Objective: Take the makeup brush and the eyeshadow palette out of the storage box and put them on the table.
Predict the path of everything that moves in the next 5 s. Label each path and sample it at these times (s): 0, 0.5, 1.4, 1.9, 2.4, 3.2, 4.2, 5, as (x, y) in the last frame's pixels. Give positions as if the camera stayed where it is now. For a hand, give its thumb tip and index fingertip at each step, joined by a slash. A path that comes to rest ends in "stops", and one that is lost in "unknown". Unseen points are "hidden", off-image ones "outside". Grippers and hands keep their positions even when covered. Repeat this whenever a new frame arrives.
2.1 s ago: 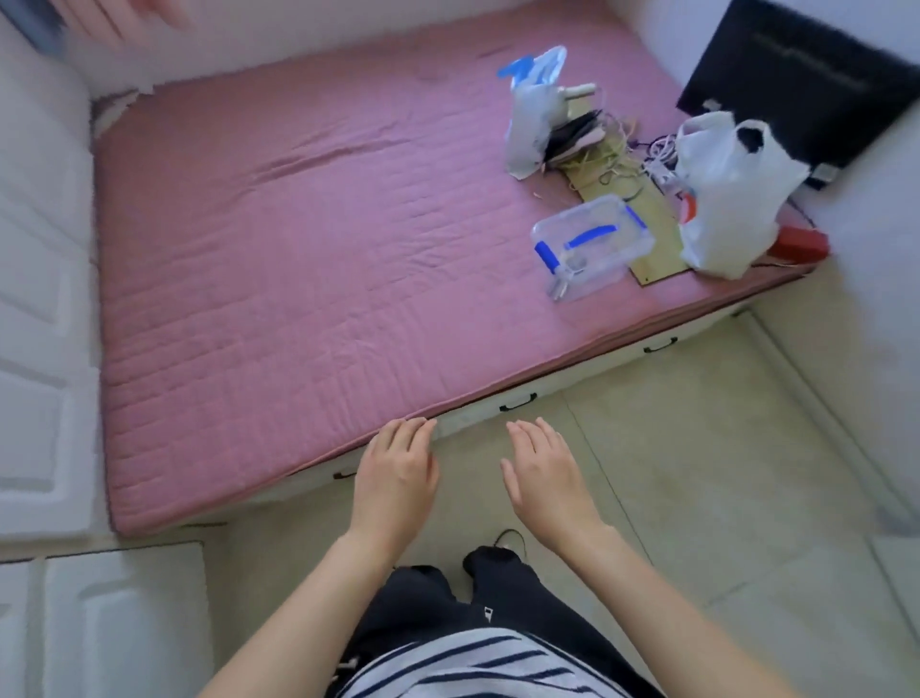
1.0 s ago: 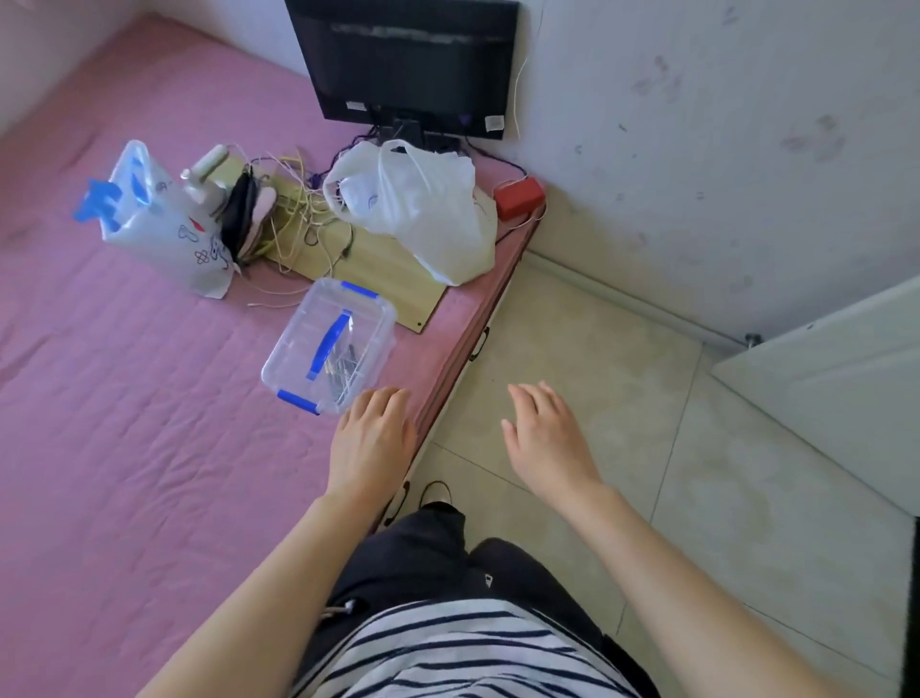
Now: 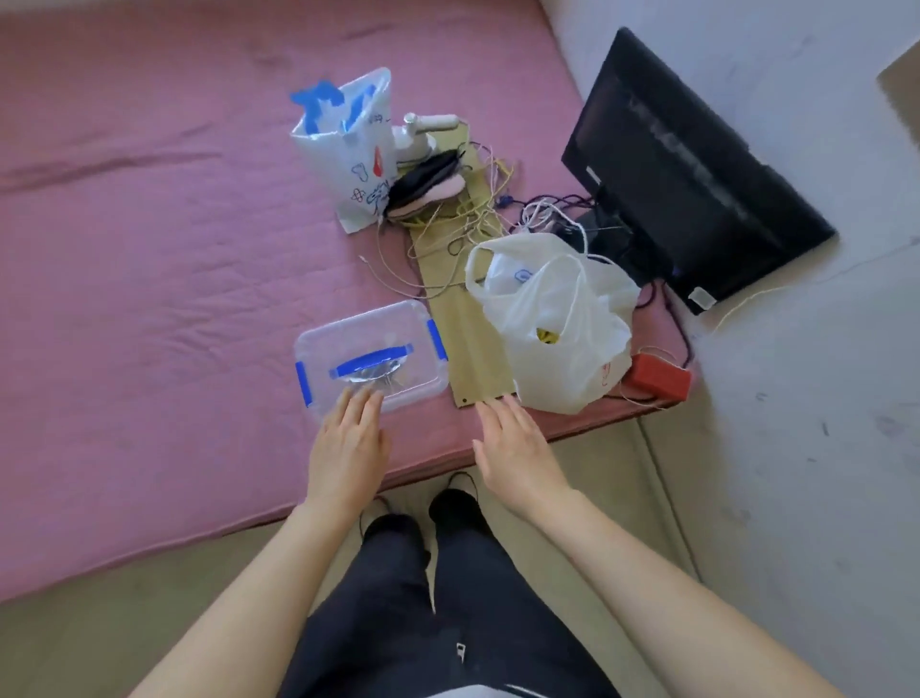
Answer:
clear box lid with blue handle: (371, 360) (371, 360) (371, 360) (372, 370) (372, 367) (375, 369) (352, 277) (363, 297)
left hand: (373, 431)/(374, 391) (316, 417)/(299, 385) (297, 377)/(302, 385) (290, 389)/(307, 400) (292, 388)/(281, 378) (367, 375)/(358, 357) (336, 274)/(335, 267) (338, 294)/(338, 275)
right hand: (475, 436)/(482, 396) (424, 376)/(424, 345) (427, 335)/(428, 335) (444, 337)/(439, 342) (442, 335)/(443, 326) (387, 375)/(389, 357) (356, 269)/(359, 259) (379, 289)/(368, 272)

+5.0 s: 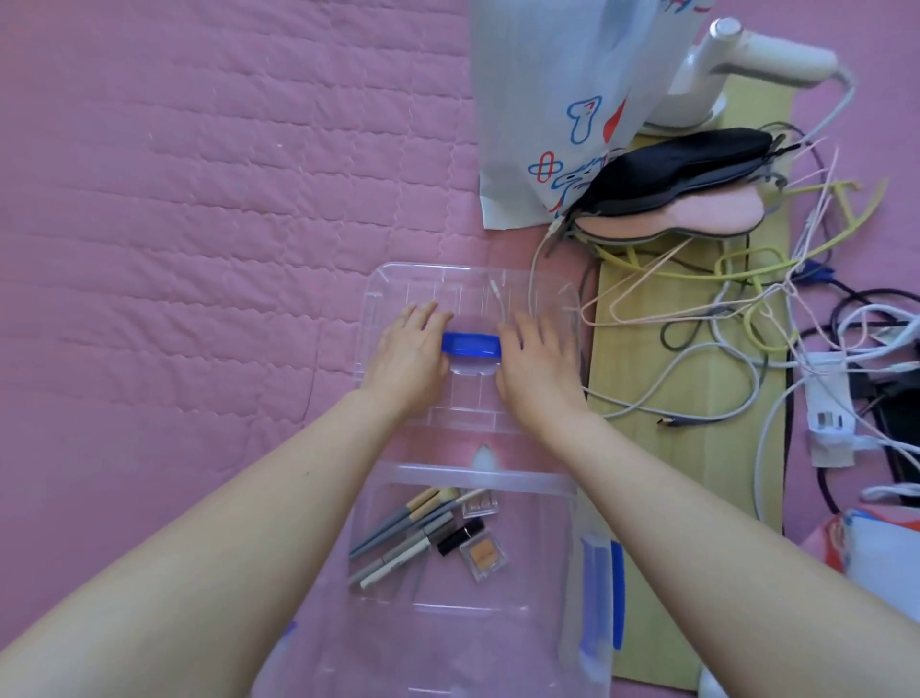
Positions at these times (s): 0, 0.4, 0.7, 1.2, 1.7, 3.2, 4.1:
pair of gray makeup pencils: (402, 551) (402, 551) (402, 551) (402, 551) (430, 534) (424, 530) (421, 517)
left hand: (433, 348)/(446, 306) (428, 387)/(438, 356) (396, 506)/(415, 481) (398, 569)/(398, 558) (409, 545)/(402, 541) (411, 541)/(401, 526) (413, 538)/(409, 514)
right hand: (511, 368)/(504, 323) (500, 405)/(505, 347) (491, 540)/(498, 481) (476, 580)/(495, 550) (470, 552)/(504, 534) (481, 546)/(481, 517) (473, 525)/(483, 499)

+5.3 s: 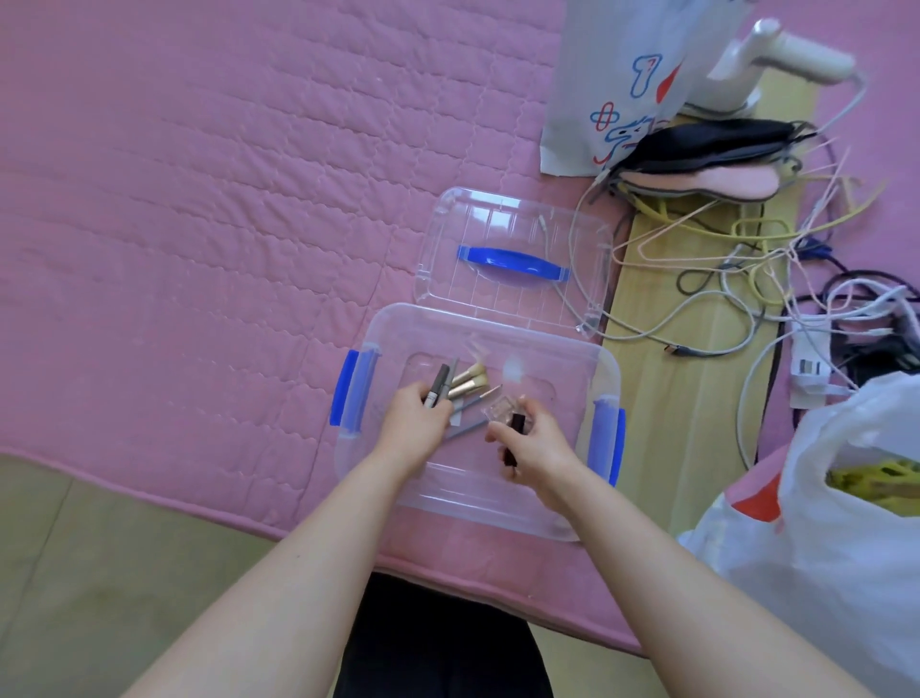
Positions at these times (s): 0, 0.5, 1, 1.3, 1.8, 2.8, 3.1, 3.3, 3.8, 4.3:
pair of gray makeup pencils: (436, 391) (363, 446) outside hidden hidden hidden hidden hidden hidden outside
small clear eyeshadow cases and black lipstick: (509, 425) (494, 475) outside hidden hidden hidden hidden hidden hidden outside
left hand: (440, 408)/(445, 412) (372, 454)/(386, 458) outside unknown
right hand: (488, 426)/(501, 411) (466, 473)/(465, 468) unknown

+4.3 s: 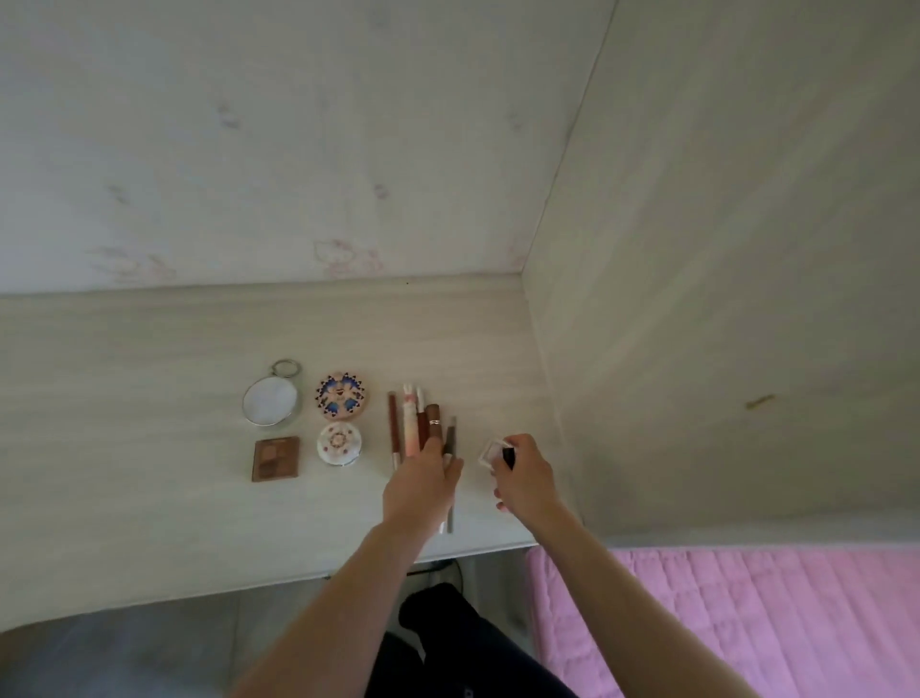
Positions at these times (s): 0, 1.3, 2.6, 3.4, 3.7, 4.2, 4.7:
pair of gray makeup pencils: (450, 468) (457, 413) (456, 425) (451, 434) stops
small clear eyeshadow cases and black lipstick: (499, 455) (484, 411) (488, 422) stops
left hand: (456, 453)/(445, 461) (450, 420)/(446, 413) (455, 434)/(457, 432) (410, 474)/(424, 463) (404, 505)/(428, 480) (450, 648)/(490, 621) outside
right hand: (497, 451)/(500, 443) (482, 403)/(493, 388) (483, 443)/(489, 440) (481, 479)/(487, 444) (450, 516)/(474, 489) outside/(535, 672) outside

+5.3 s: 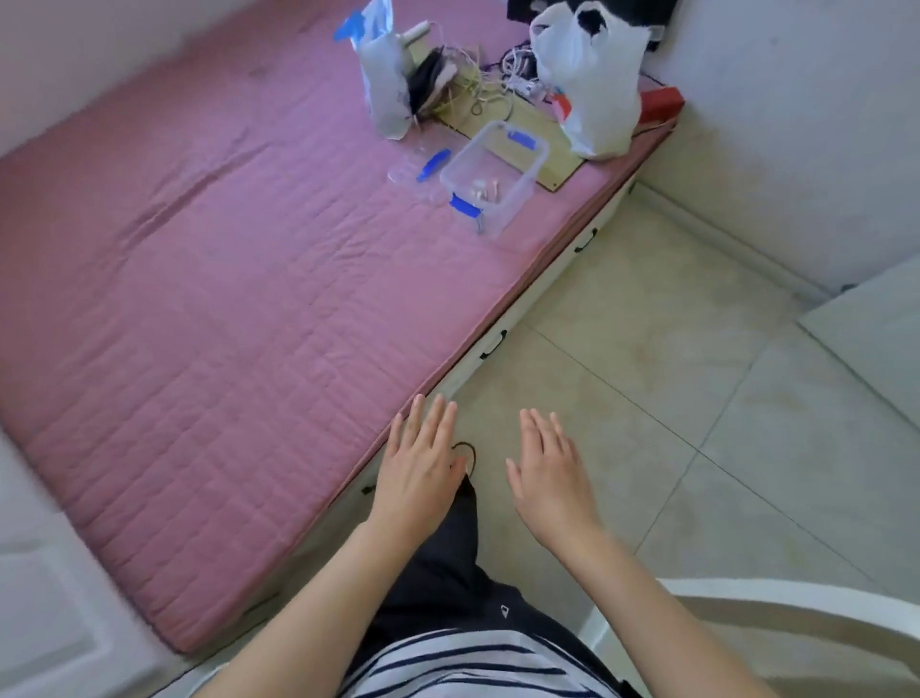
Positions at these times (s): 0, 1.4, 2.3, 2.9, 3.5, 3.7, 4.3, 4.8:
left hand: (461, 450)/(448, 397) (647, 192)/(640, 165) (555, 103)/(541, 97) (505, 150)/(498, 157) (483, 206)/(479, 208) (475, 211)/(475, 213) stops
right hand: (508, 452)/(530, 404) (715, 176)/(731, 154) (600, 75)/(586, 57) (539, 113)/(516, 109) (515, 175)/(501, 182) (504, 184)/(498, 183) (498, 197)/(504, 202) (494, 199)/(495, 197)

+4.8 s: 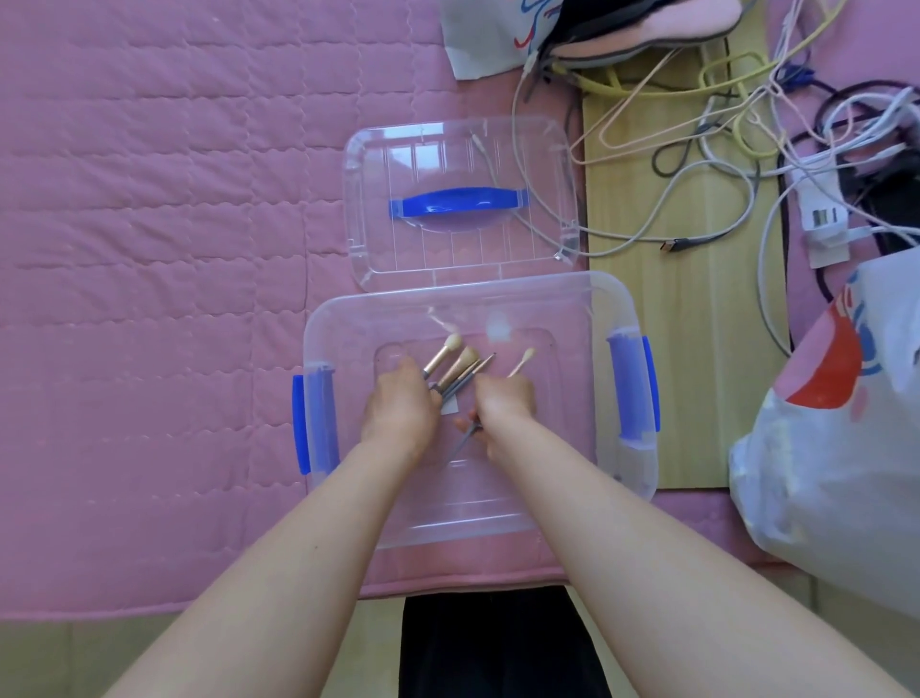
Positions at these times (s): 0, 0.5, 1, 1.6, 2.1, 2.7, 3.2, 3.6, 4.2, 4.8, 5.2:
thick gray-handled makeup brushes: (437, 363) (435, 362) (430, 365) (433, 360) (435, 374) (364, 419) hidden hidden hidden hidden hidden
thin gray-handled makeup brushes: (493, 399) (474, 374) (467, 379) (479, 382) (483, 402) (483, 439) hidden hidden hidden hidden hidden
left hand: (426, 386)/(414, 381) (408, 387)/(410, 384) (418, 386)/(419, 386) (421, 393)/(415, 380) (437, 393)/(427, 404) (380, 438)/(391, 469) unknown
right hand: (476, 385)/(478, 389) (492, 375)/(487, 391) (500, 398)/(485, 390) (476, 396)/(476, 410) (507, 433)/(499, 422) (521, 433)/(500, 431) unknown

